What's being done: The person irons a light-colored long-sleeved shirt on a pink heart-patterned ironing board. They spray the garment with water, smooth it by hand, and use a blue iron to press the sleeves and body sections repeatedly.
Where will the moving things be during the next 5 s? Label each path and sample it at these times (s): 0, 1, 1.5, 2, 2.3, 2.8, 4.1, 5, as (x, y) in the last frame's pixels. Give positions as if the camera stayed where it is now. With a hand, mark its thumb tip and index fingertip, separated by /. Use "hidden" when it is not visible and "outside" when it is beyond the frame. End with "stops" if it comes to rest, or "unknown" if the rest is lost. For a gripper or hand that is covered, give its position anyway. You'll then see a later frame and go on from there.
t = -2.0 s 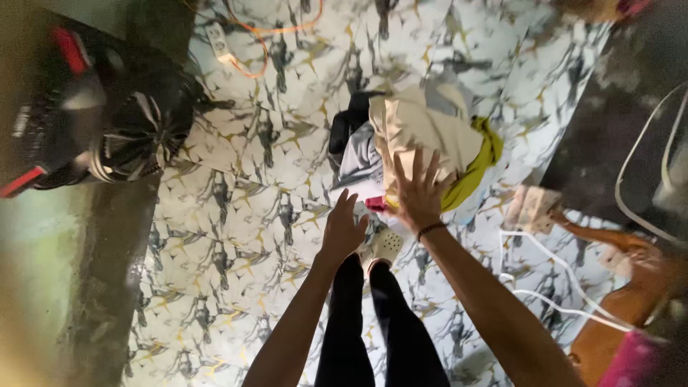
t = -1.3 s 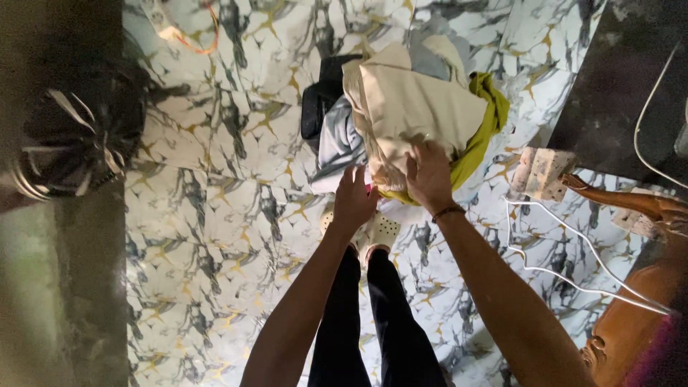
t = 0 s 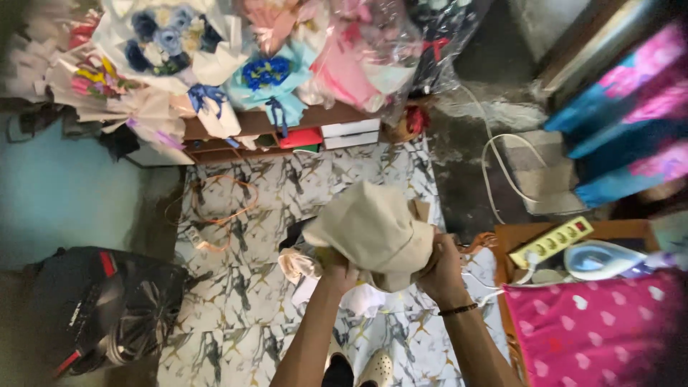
cream long-sleeved shirt: (373, 234) outside outside outside outside outside outside outside
left hand: (351, 232)/(369, 230) (553, 367)/(577, 360) outside outside outside outside outside outside
right hand: (433, 235)/(412, 223) outside outside unknown

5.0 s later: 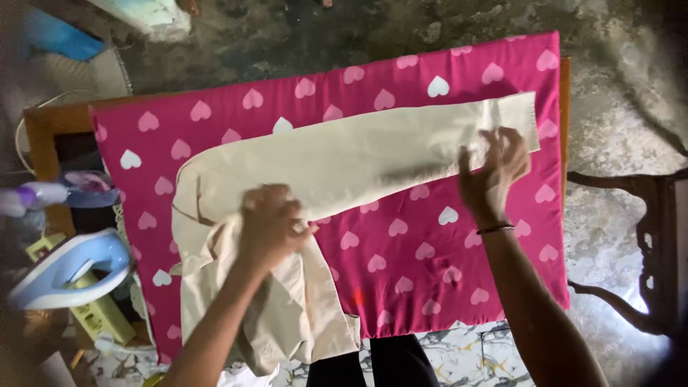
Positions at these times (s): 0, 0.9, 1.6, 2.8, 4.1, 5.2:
purple spray bottle: (59, 192) (59, 192) (59, 192) (300, 229) (478, 265) (283, 266)
left hand: (313, 231)/(296, 210) (250, 180)/(213, 155) (114, 244)/(113, 227) (260, 212)/(235, 192) (438, 194)/(428, 161) (184, 231)/(169, 209)
right hand: (465, 149)/(482, 133) (342, 175)/(362, 131) (97, 220)/(77, 179) (273, 234)/(259, 201) (469, 248)/(480, 239) (262, 268)/(253, 248)

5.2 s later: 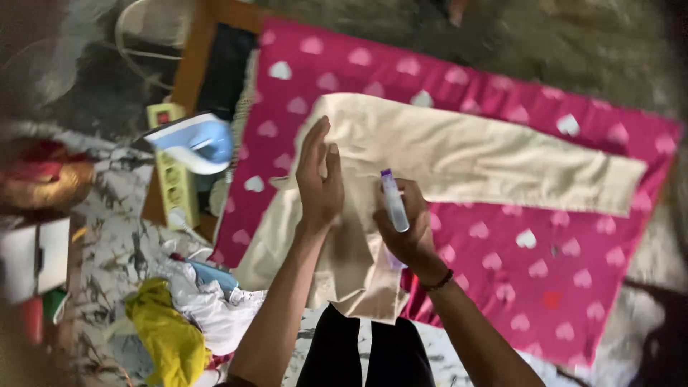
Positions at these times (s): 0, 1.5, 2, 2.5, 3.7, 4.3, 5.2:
purple spray bottle: (394, 217) (200, 78) stops
blue and white iron: (196, 143) (196, 143) (197, 167) (218, 146) (415, 171) (415, 182) (396, 157)
left hand: (334, 147)/(328, 122) (236, 215)/(235, 211) (232, 216)/(210, 208) (208, 277)/(197, 277) (346, 104)/(341, 91) (352, 117)/(344, 122) (345, 115)/(343, 115)
right hand: (384, 209)/(387, 188) (235, 137)/(236, 109) (180, 204)/(190, 187) (199, 183)/(201, 177) (385, 154)/(407, 153) (381, 165)/(404, 167) (369, 140)/(393, 140)

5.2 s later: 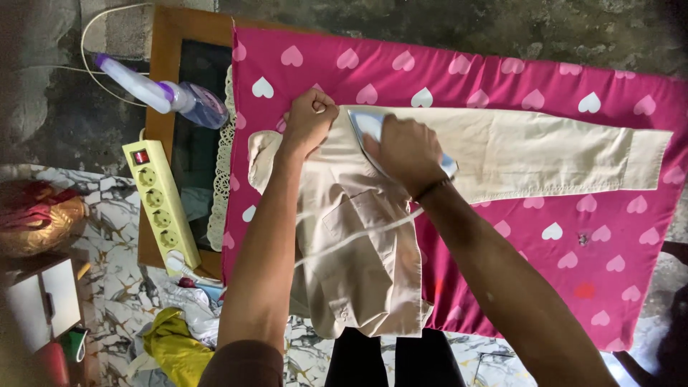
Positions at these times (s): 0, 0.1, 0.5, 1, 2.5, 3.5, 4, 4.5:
blue and white iron: (396, 148) (392, 144) (412, 174) (418, 171) (506, 167) (549, 190) (589, 198) (604, 202)
left hand: (335, 108)/(333, 108) (334, 108)/(331, 107) (331, 113)/(330, 112) (332, 106)/(330, 112) (427, 153)/(415, 115) (467, 176)/(461, 143) (489, 192)/(488, 162) (520, 188)/(527, 152)
right hand: (365, 137)/(391, 132) (363, 131)/(389, 127) (377, 169)/(402, 159) (384, 163)/(411, 154) (487, 148)/(515, 147) (539, 168)/(564, 174) (585, 175)/(610, 184) (606, 181)/(631, 191)

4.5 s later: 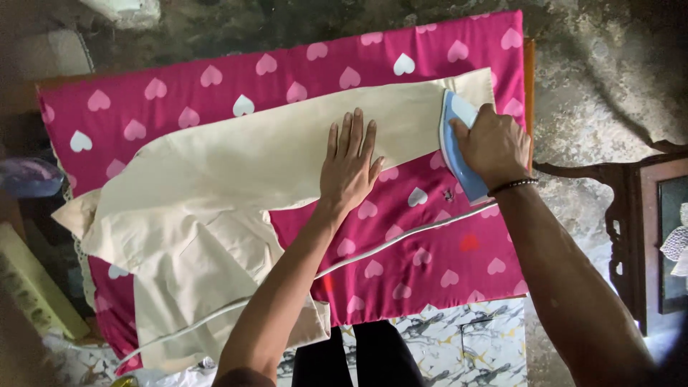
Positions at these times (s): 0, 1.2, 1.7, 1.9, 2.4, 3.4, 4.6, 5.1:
blue and white iron: (468, 143) (449, 134) (358, 149) (335, 159) (235, 176) (221, 178) (286, 154) (318, 145)
left hand: (382, 160)/(370, 124) (367, 164)/(354, 129) (239, 173)/(215, 144) (217, 181)/(192, 153) (175, 167)/(152, 142) (172, 159)/(171, 159) (231, 153)/(204, 129) (250, 160)/(213, 133)
right hand: (453, 124)/(485, 123) (426, 117)/(454, 107) (329, 143)/(353, 125) (303, 150)/(331, 126) (198, 180)/(221, 156) (184, 179)/(213, 161) (253, 153)/(284, 134) (287, 143)/(316, 127)

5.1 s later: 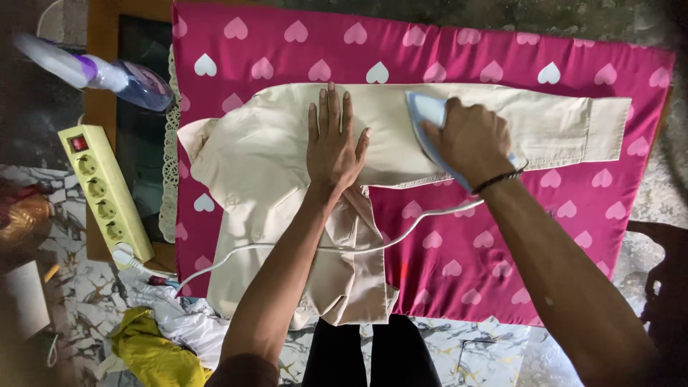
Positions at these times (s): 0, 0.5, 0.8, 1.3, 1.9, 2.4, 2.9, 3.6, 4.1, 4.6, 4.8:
blue and white iron: (449, 138) (498, 152) (508, 155) (545, 166) (573, 171) (579, 176) (574, 176) (452, 161) (376, 158) (381, 158) (353, 136)
left hand: (368, 132)/(345, 94) (367, 133)/(344, 96) (386, 128)/(365, 90) (467, 160)/(465, 120) (466, 158)/(467, 118) (464, 160)/(464, 123) (462, 160)/(460, 125) (345, 178)/(337, 153) (322, 171)/(307, 146) (311, 151)/(298, 129) (309, 143)/(294, 124)
right hand: (421, 127)/(450, 120) (478, 137)/(505, 133) (493, 133)/(521, 136) (532, 142)/(560, 146) (561, 150)/(589, 156) (577, 153)/(595, 178) (564, 152)/(595, 150) (425, 164)/(445, 144) (347, 164)/(367, 145) (353, 173)/(373, 155) (320, 137)/(341, 117)

